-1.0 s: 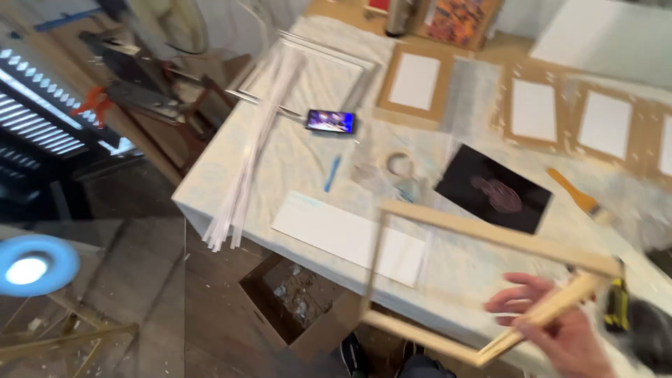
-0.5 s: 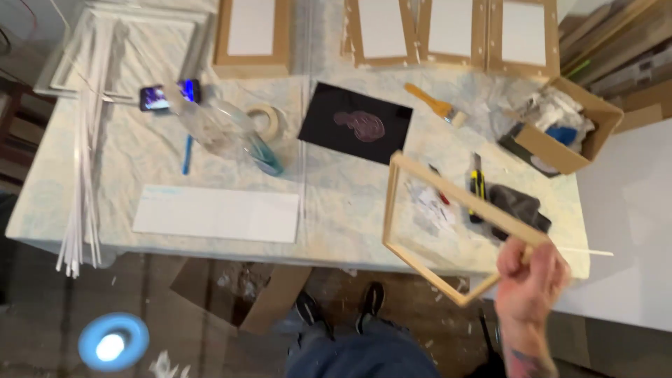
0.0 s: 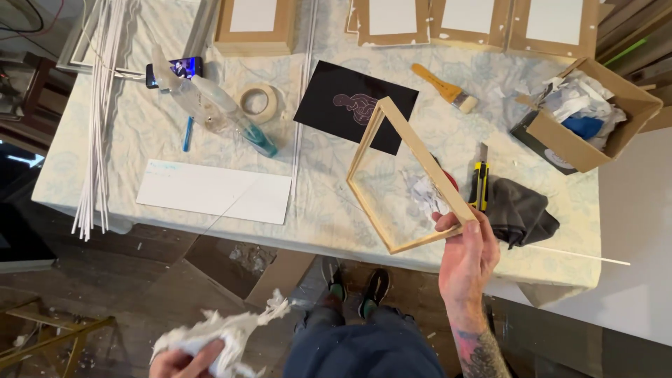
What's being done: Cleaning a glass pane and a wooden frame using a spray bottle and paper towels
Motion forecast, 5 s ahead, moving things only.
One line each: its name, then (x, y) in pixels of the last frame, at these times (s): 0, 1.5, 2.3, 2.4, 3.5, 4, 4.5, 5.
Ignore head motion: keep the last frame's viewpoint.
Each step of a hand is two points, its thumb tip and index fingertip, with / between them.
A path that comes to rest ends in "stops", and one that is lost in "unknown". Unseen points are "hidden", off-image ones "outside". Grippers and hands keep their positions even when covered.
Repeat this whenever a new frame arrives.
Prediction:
light wooden picture frame: (407, 178) (397, 163) (392, 163) (391, 164) (370, 174) (404, 167) (431, 163) (427, 162)
clear glass pane: (239, 271) (316, 177) (315, 168) (313, 168) (337, 183) (399, 169) (431, 163) (427, 162)
tattered white paper towel: (223, 338) (282, 251) (290, 247) (291, 245) (344, 209) (344, 234) (258, 276) (350, 282)
left hand: (221, 348)/(209, 369) (285, 248)/(282, 257) (296, 237)/(285, 245) (296, 236)/(286, 245) (346, 208)/(331, 225) (339, 238)/(315, 254) (235, 264)/(250, 274) (349, 280)/(349, 271)
right hand: (473, 224)/(455, 211) (443, 229)/(433, 208) (439, 230)/(428, 207) (438, 230)/(427, 207) (405, 233)/(397, 198) (455, 203)/(442, 177) (505, 168)/(500, 149) (504, 157)/(498, 142)

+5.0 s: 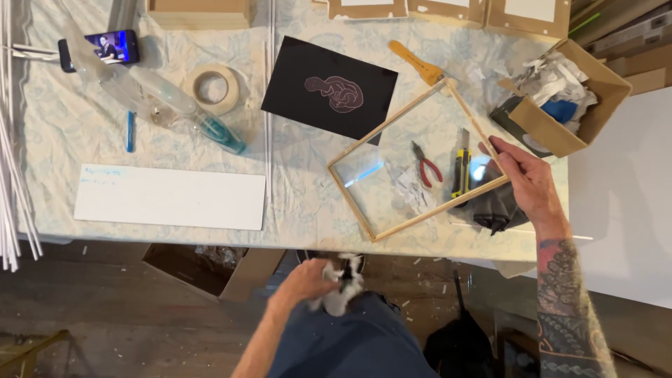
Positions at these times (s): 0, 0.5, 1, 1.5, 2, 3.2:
light wooden picture frame: (418, 161) (371, 194) (366, 190) (356, 189) (360, 169) (360, 169)
clear glass pane: (418, 161) (371, 194) (366, 190) (356, 189) (360, 169) (360, 169)
tattered white paper towel: (338, 286) (310, 275) (289, 281) (291, 275) (290, 269) (345, 250)
small crumpled white paper towel: (411, 189) (411, 189) (411, 189) (411, 189) (417, 185) (370, 246)
left hand: (337, 284)/(335, 272) (301, 259)/(294, 244) (280, 260)/(265, 238) (281, 260)/(264, 239) (278, 256)/(266, 239) (344, 220)/(351, 216)
right hand: (500, 155)/(491, 137) (434, 232)/(431, 213) (399, 230)/(399, 219) (408, 221)/(402, 215) (417, 190)/(422, 176) (363, 253)/(357, 243)

